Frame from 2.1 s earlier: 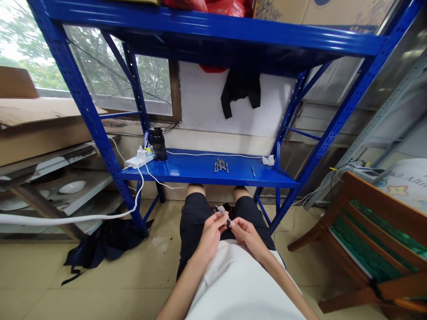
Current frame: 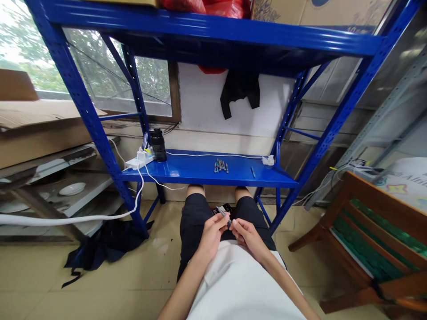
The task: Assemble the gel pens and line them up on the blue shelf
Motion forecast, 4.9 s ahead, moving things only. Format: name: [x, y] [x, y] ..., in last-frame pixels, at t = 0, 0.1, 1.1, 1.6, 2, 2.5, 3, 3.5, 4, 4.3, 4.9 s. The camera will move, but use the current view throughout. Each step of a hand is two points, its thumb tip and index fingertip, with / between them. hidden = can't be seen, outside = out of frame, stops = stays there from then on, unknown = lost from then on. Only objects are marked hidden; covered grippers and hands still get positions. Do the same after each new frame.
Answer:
clear gel pen with grey grip: [228, 220] [228, 220] [227, 220] [227, 220] [228, 219] [229, 220] [229, 219] [235, 217] [271, 186] [282, 185] [259, 203]
left hand: [229, 217]/[230, 214] [229, 217]/[230, 214] [229, 217]/[229, 214] [229, 216]/[229, 214] [229, 216]/[229, 212] [229, 217]/[230, 212] [229, 217]/[230, 214] [232, 218]/[233, 214] [236, 222]/[237, 225] [234, 221]/[236, 225] [238, 223]/[237, 218]
right hand: [233, 221]/[231, 229] [233, 221]/[231, 230] [234, 221]/[231, 231] [232, 222]/[232, 230] [234, 221]/[234, 228] [235, 220]/[232, 229] [235, 220]/[233, 230] [241, 216]/[240, 221] [285, 172]/[283, 182] [298, 172]/[294, 189] [271, 193]/[268, 207]

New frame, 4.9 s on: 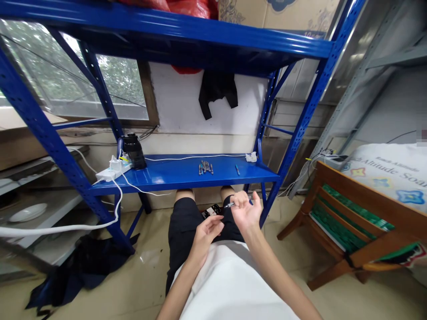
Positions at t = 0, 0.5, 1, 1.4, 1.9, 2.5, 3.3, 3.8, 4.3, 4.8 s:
clear gel pen with grey grip: [239, 203] [227, 215] [214, 216] [218, 199] [221, 167] [213, 168] stops
light blue gel pen: [237, 170] [237, 170] [237, 170] [237, 170] [237, 170] [238, 168] [215, 197] [217, 226] [212, 222] [208, 221]
left hand: [224, 224]/[224, 218] [214, 218]/[214, 216] [198, 213]/[199, 212] [204, 214]/[208, 213] [209, 217]/[213, 220] [203, 218]/[210, 221] [205, 217]/[210, 219] [214, 219]/[219, 216] [210, 218]/[213, 213] [210, 219]/[210, 220]
right hand: [253, 190]/[251, 203] [239, 203]/[239, 216] [222, 209]/[223, 216] [223, 208]/[223, 207] [217, 171]/[217, 169] [237, 171]/[236, 171] [217, 200]/[218, 205] [218, 224]/[217, 225] [219, 226]/[218, 235] [216, 227]/[216, 238]

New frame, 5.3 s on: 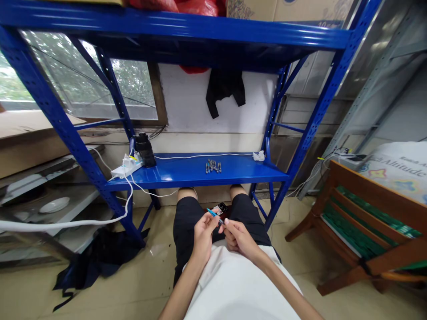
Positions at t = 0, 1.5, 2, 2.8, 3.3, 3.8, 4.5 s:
light blue gel pen: [217, 218] [220, 187] [223, 159] [212, 151] [213, 155] [218, 160] [217, 159]
left hand: [218, 217]/[217, 211] [223, 191]/[220, 192] [224, 168]/[222, 167] [212, 160]/[213, 161] [215, 162]/[215, 163] [220, 166]/[219, 165] [219, 165]/[218, 164]
right hand: [226, 219]/[223, 232] [226, 196]/[226, 204] [226, 169]/[223, 174] [224, 167]/[221, 168] stops

